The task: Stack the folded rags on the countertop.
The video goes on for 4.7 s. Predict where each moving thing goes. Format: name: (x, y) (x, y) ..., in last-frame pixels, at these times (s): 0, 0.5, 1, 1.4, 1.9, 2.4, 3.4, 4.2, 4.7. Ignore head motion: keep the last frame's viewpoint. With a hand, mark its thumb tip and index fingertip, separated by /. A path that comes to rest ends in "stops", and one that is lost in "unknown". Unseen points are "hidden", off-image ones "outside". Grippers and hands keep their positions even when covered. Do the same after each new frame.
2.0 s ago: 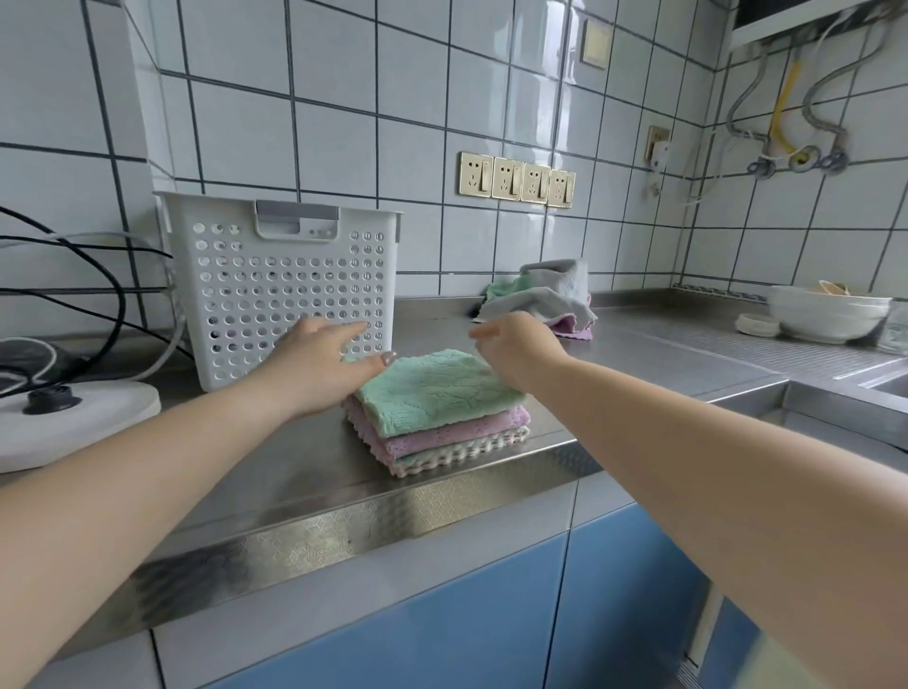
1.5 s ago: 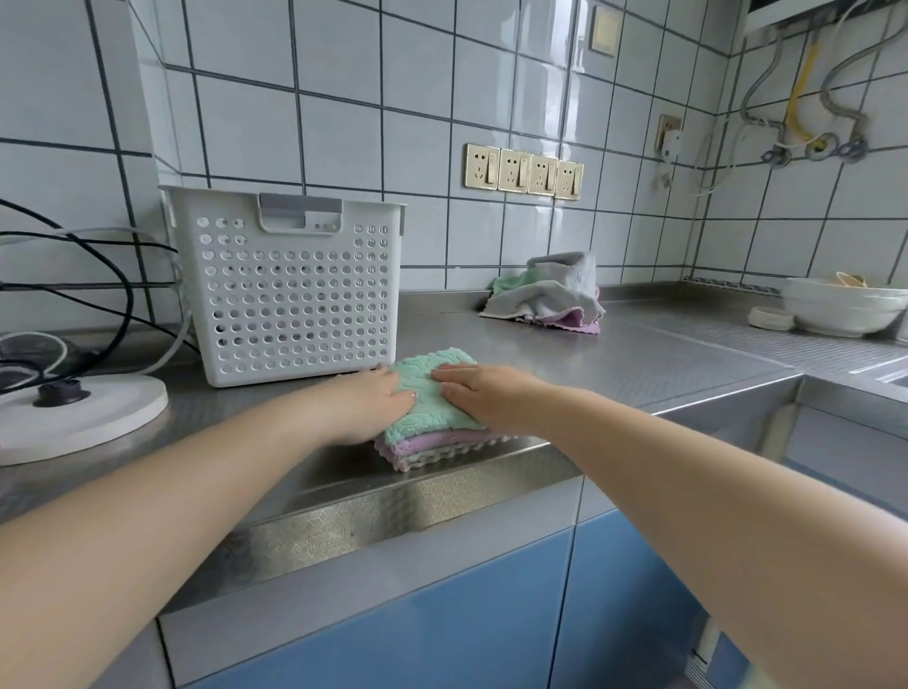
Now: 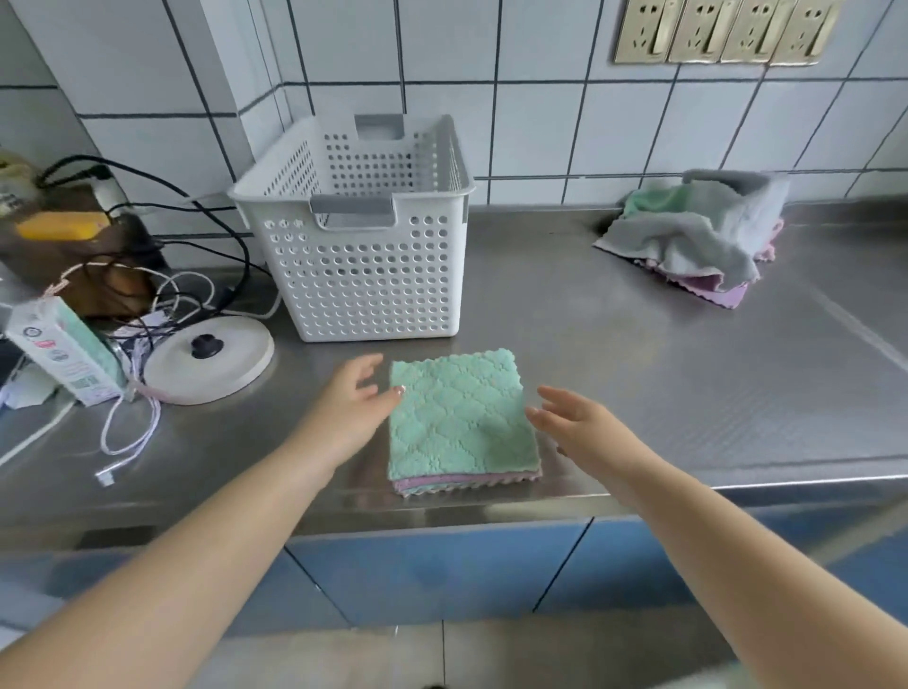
stack of folded rags with green top: (461, 419) (454, 414) (433, 300) (391, 105) (361, 93) (374, 153) (360, 214) stops
left hand: (403, 388)/(386, 353) (406, 403)/(414, 406) (369, 255)/(373, 270) (320, 54)/(340, 84) (315, 62)/(329, 95) (337, 138)/(342, 161) (335, 203)/(337, 229) (356, 219)/(341, 195) (353, 214)/(341, 199)
right hand: (524, 410)/(534, 386) (488, 389)/(492, 404) (485, 257)/(482, 289) (436, 49)/(436, 90) (393, 83)/(403, 101) (397, 144)/(408, 154) (395, 230)/(390, 228) (364, 219)/(378, 202) (377, 213)/(377, 199)

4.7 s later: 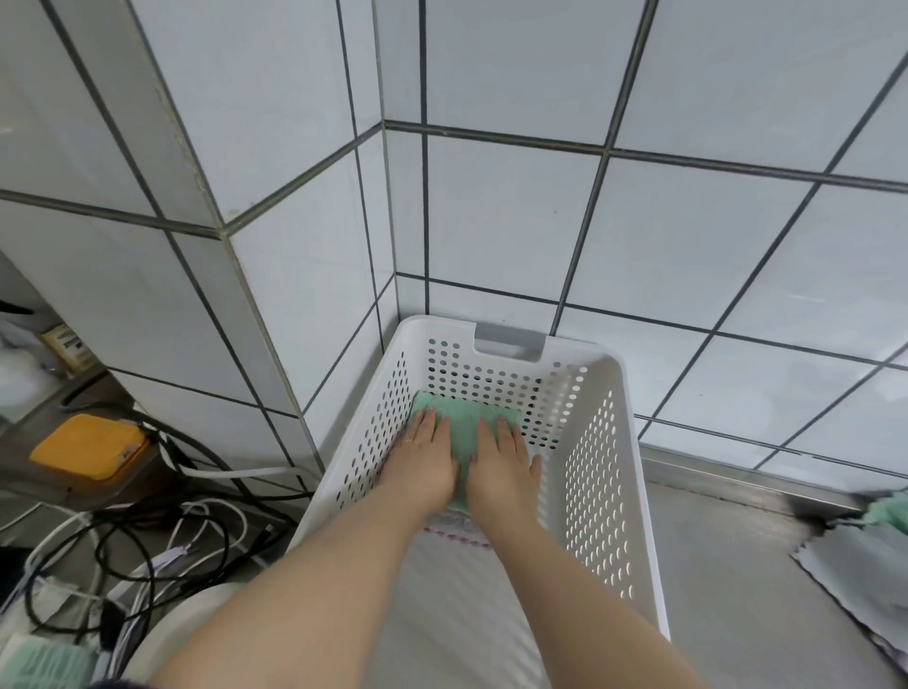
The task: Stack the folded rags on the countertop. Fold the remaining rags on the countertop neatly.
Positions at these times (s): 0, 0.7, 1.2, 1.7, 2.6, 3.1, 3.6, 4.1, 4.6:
purple rag with gray underside: (863, 575) (863, 575) (863, 575) (864, 599) outside (853, 459) (878, 666) outside outside
left hand: (450, 444)/(441, 403) (624, 504)/(642, 471) outside outside outside outside outside outside outside
right hand: (482, 450)/(487, 414) (796, 574)/(755, 512) outside outside outside outside outside outside outside

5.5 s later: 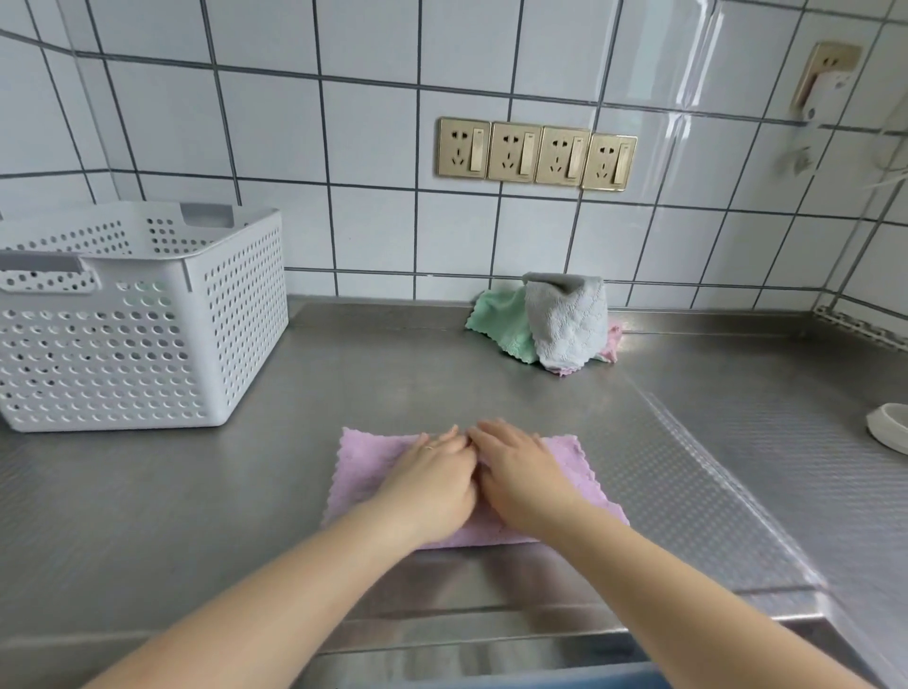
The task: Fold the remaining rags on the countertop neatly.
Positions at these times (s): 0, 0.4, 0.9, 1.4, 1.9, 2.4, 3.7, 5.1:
purple rag with gray underside: (475, 490) (471, 492) (473, 495) (465, 509) (455, 579) (457, 591) (451, 479) (445, 483)
left hand: (468, 465)/(482, 432) (451, 476)/(433, 431) (433, 478)/(447, 451) (416, 578)/(455, 580) (332, 573)/(380, 566) (351, 638)/(428, 581) (412, 463)/(411, 445) (402, 479)/(402, 444)
right hand: (479, 452)/(463, 427) (499, 484)/(503, 442) (516, 455)/(498, 439) (503, 465)/(462, 461) (548, 554)/(510, 559) (541, 654)/(492, 583) (503, 461)/(490, 444) (485, 495)/(486, 463)

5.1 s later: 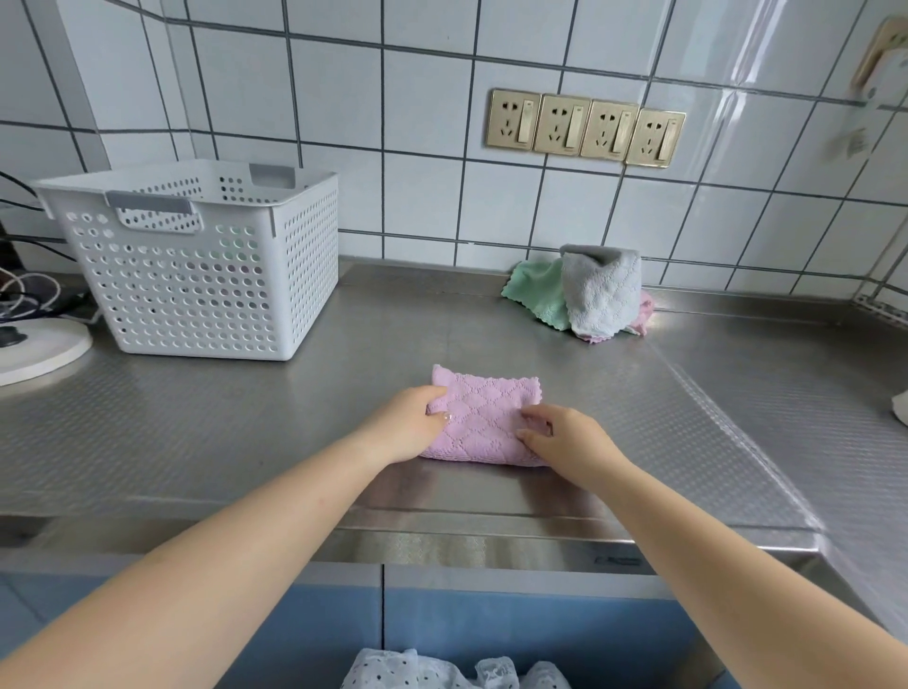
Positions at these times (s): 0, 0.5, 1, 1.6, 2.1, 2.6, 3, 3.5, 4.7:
purple rag with gray underside: (482, 419) (363, 394) (179, 399) (181, 410) (202, 409) stops
gray rag with purple underside: (600, 293) (600, 293) (600, 293) (600, 293) (600, 293) (600, 293) (599, 289) (617, 275) (655, 256)
left hand: (445, 412)/(445, 385) (321, 391)/(333, 353) (139, 398)/(155, 358) (180, 378)/(200, 340) (439, 341)/(450, 321) (531, 321)/(540, 308) (547, 326)/(564, 307) (580, 284)/(594, 277) (647, 234)/(649, 219)
right hand: (518, 430)/(519, 406) (426, 408)/(420, 379) (250, 411)/(257, 386) (263, 380)/(277, 348) (502, 339)/(510, 315) (587, 340)/(587, 325) (581, 332)/(577, 331) (610, 286)/(606, 293) (655, 217)/(653, 214)

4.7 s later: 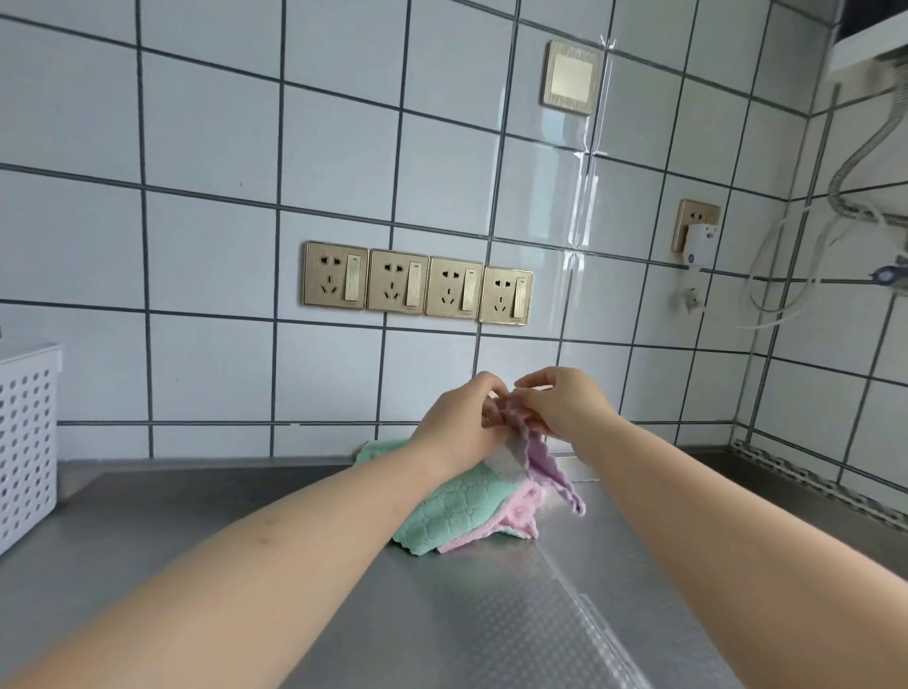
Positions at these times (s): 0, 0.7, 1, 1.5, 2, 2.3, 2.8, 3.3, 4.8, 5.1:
gray rag with purple underside: (528, 443) (446, 421) (325, 452) (217, 647) outside outside outside outside outside outside
left hand: (510, 422)/(510, 401) (294, 270)/(314, 265) (126, 280)/(150, 287) outside unknown
right hand: (517, 396)/(514, 393) (576, 307)/(547, 285) (522, 340)/(499, 318) (506, 528)/(487, 495) outside outside outside outside outside outside

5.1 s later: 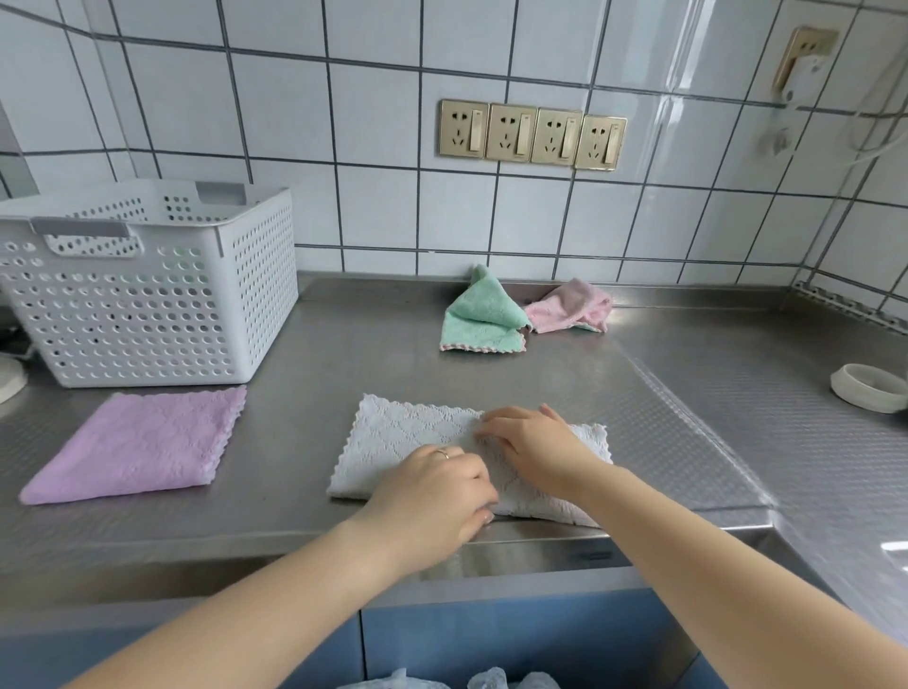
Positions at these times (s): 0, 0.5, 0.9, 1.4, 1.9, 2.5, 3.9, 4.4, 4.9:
gray rag with purple underside: (468, 457) (473, 495) (452, 514) (458, 511) (460, 411) (460, 428) (460, 431) (433, 418) (195, 401)
left hand: (491, 519)/(484, 523) (398, 500)/(400, 498) (375, 507)/(417, 470) (370, 553)/(434, 495) (407, 414)/(396, 362) (419, 415)/(425, 404) (429, 414)/(413, 387) (386, 406)/(394, 363) (148, 384)/(152, 337)
right hand: (504, 435)/(471, 429) (512, 450)/(481, 446) (546, 518)/(496, 481) (512, 522)/(476, 495) (497, 404)/(530, 426) (495, 410)/(509, 397) (496, 415)/(500, 399) (480, 404)/(473, 381) (239, 389)/(237, 373)

